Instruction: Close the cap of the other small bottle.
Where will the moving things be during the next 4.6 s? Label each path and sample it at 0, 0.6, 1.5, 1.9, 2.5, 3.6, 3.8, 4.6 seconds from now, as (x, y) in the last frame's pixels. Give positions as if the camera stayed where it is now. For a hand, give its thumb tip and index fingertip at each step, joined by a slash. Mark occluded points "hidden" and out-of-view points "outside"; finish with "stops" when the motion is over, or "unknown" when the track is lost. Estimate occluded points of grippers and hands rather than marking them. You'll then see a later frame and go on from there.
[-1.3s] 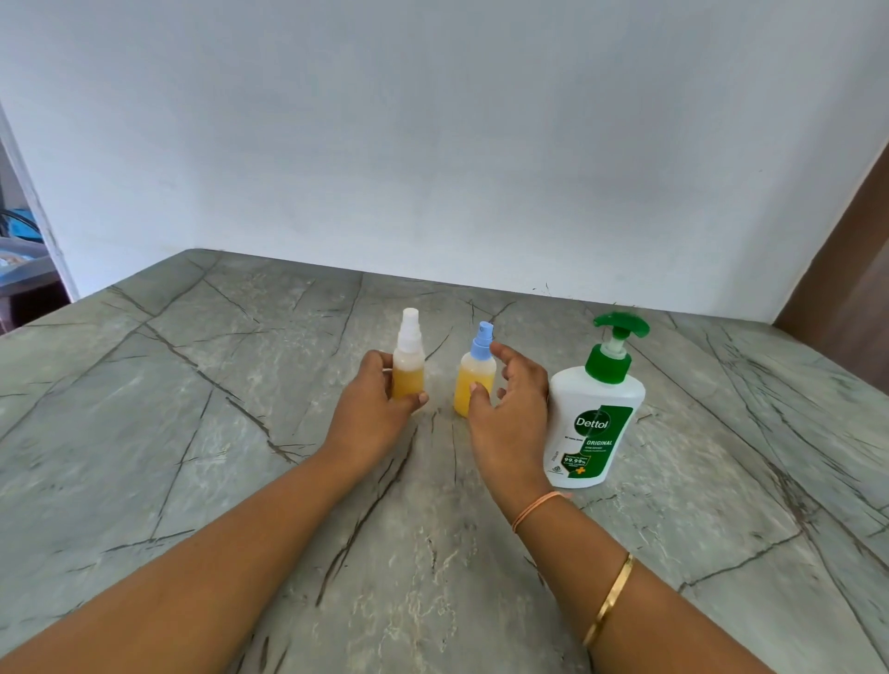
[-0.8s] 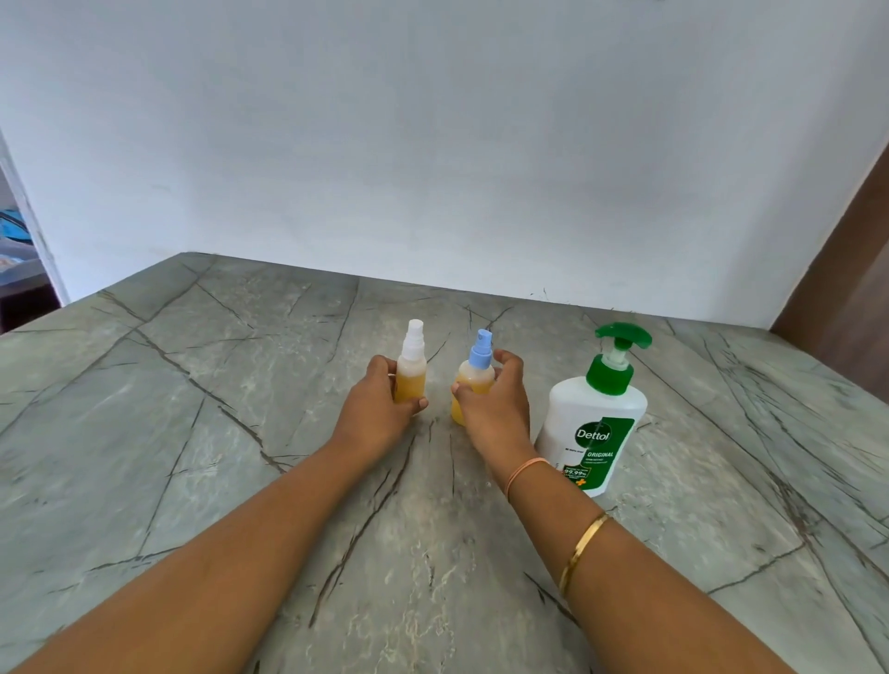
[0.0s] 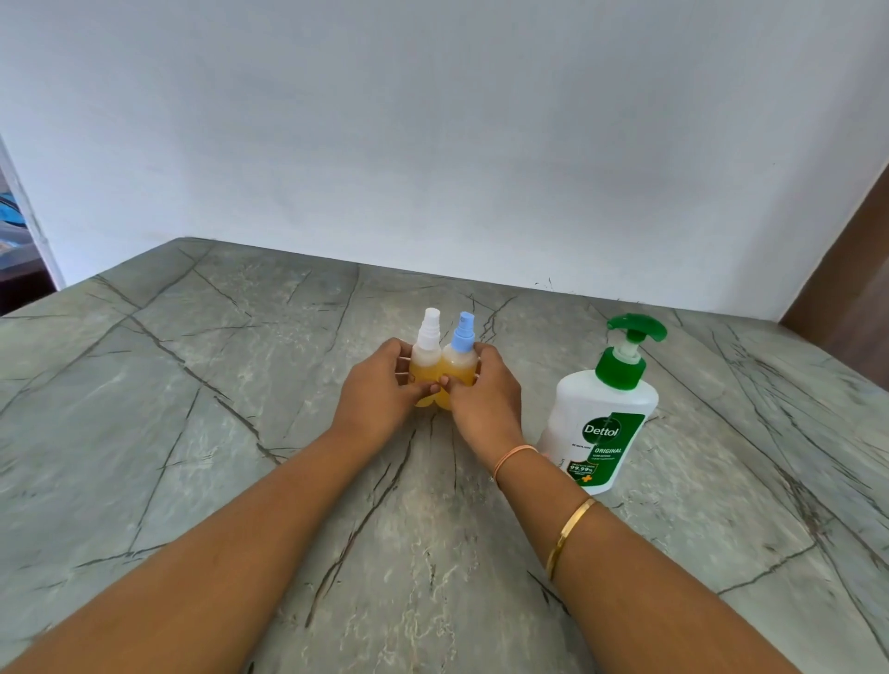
small yellow spray bottle with white top: (426, 360) (427, 345) (430, 336) stops
small yellow spray bottle with blue top: (458, 363) (459, 347) (460, 338) stops
white and green Dettol pump bottle: (600, 421) (600, 421) (600, 421) (600, 421) (594, 418) (535, 361) stops
left hand: (441, 383)/(420, 357) (446, 370)/(411, 353) (450, 374)/(406, 319) (448, 410)/(415, 349) (583, 470)/(565, 398) (522, 404)/(509, 352) (519, 400)/(506, 350) (477, 377)/(456, 361)
right hand: (448, 371)/(465, 338) (444, 361)/(466, 331) (452, 376)/(486, 323) (475, 395)/(462, 354) (623, 434)/(632, 425) (531, 395)/(551, 357) (530, 394)/(549, 356) (539, 388)/(585, 343)

